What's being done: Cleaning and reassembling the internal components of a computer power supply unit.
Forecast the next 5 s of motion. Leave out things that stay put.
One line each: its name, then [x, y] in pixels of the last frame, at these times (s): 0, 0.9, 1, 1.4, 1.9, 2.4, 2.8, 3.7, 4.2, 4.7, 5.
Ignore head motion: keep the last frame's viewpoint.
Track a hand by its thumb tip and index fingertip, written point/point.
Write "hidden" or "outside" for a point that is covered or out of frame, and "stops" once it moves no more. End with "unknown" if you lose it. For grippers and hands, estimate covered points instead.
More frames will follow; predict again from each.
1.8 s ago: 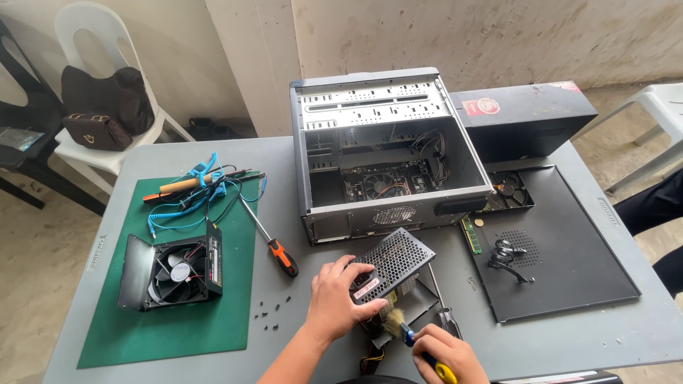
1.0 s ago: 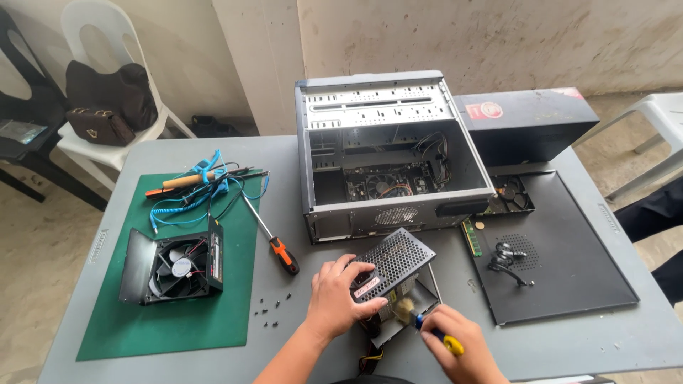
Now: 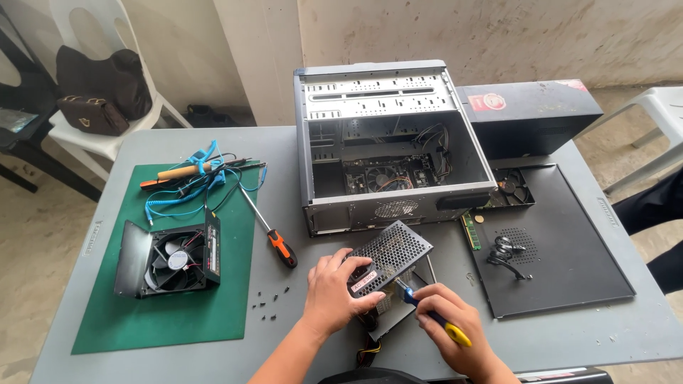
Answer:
paintbrush with blue and yellow handle: [425, 307] [424, 316] [429, 317] [399, 337] [390, 334] [371, 325] [420, 303] [401, 253] [358, 276] [406, 273] [428, 254]
open power supply unit with mesh panel: [388, 287] [387, 286] [388, 287] [391, 289] [387, 285] [385, 282] [376, 284] stops
left hand: [381, 297]/[369, 264] [378, 295]/[367, 264] [379, 296]/[367, 264] [383, 298]/[371, 266] [378, 295]/[367, 263] [364, 274]/[355, 251] [355, 274]/[347, 253] [346, 264]/[345, 250] [331, 260]/[339, 252] stops
right hand: [420, 313]/[420, 318] [424, 323]/[426, 330] [429, 323]/[430, 331] [395, 341]/[399, 346] [390, 344]/[392, 347] [372, 336]/[371, 337] [421, 313]/[407, 311] [384, 236]/[397, 254] [342, 273]/[358, 276] [397, 262]/[412, 275] [426, 242]/[439, 257]

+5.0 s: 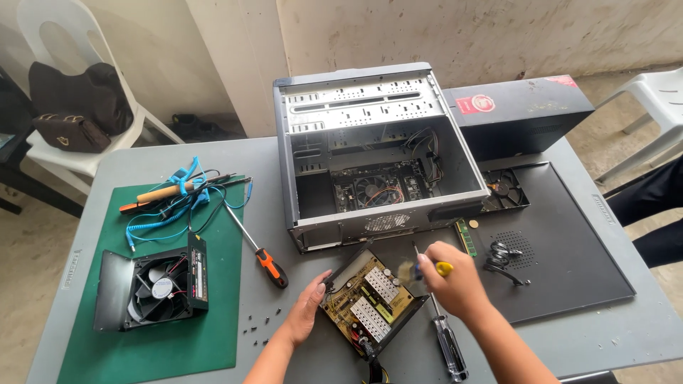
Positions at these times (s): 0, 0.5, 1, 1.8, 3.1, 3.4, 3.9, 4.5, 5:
paintbrush with blue and yellow handle: [423, 272] [416, 286] [421, 271] [396, 268] [415, 273] [418, 275] [411, 273] [398, 284] [383, 279]
right hand: [419, 259]/[434, 274] [409, 261]/[419, 282] [417, 236]/[421, 258] [394, 251]/[403, 270] [406, 247]/[424, 270] [403, 250]/[407, 273] [394, 263]/[408, 285] [381, 274]/[397, 295] [361, 277]/[378, 288]

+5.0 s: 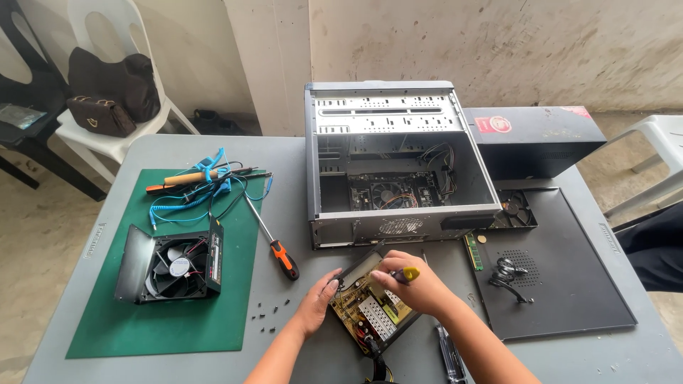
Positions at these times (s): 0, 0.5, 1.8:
paintbrush with blue and yellow handle: [395, 277] [383, 272] [501, 248]
open power supply unit with mesh panel: [376, 302] [375, 301] [390, 297]
left hand: [337, 281]/[343, 269] [337, 281]/[343, 269] [369, 322]/[372, 277]
right hand: [374, 274]/[389, 286] [372, 265]/[379, 266] [508, 230]/[503, 230]

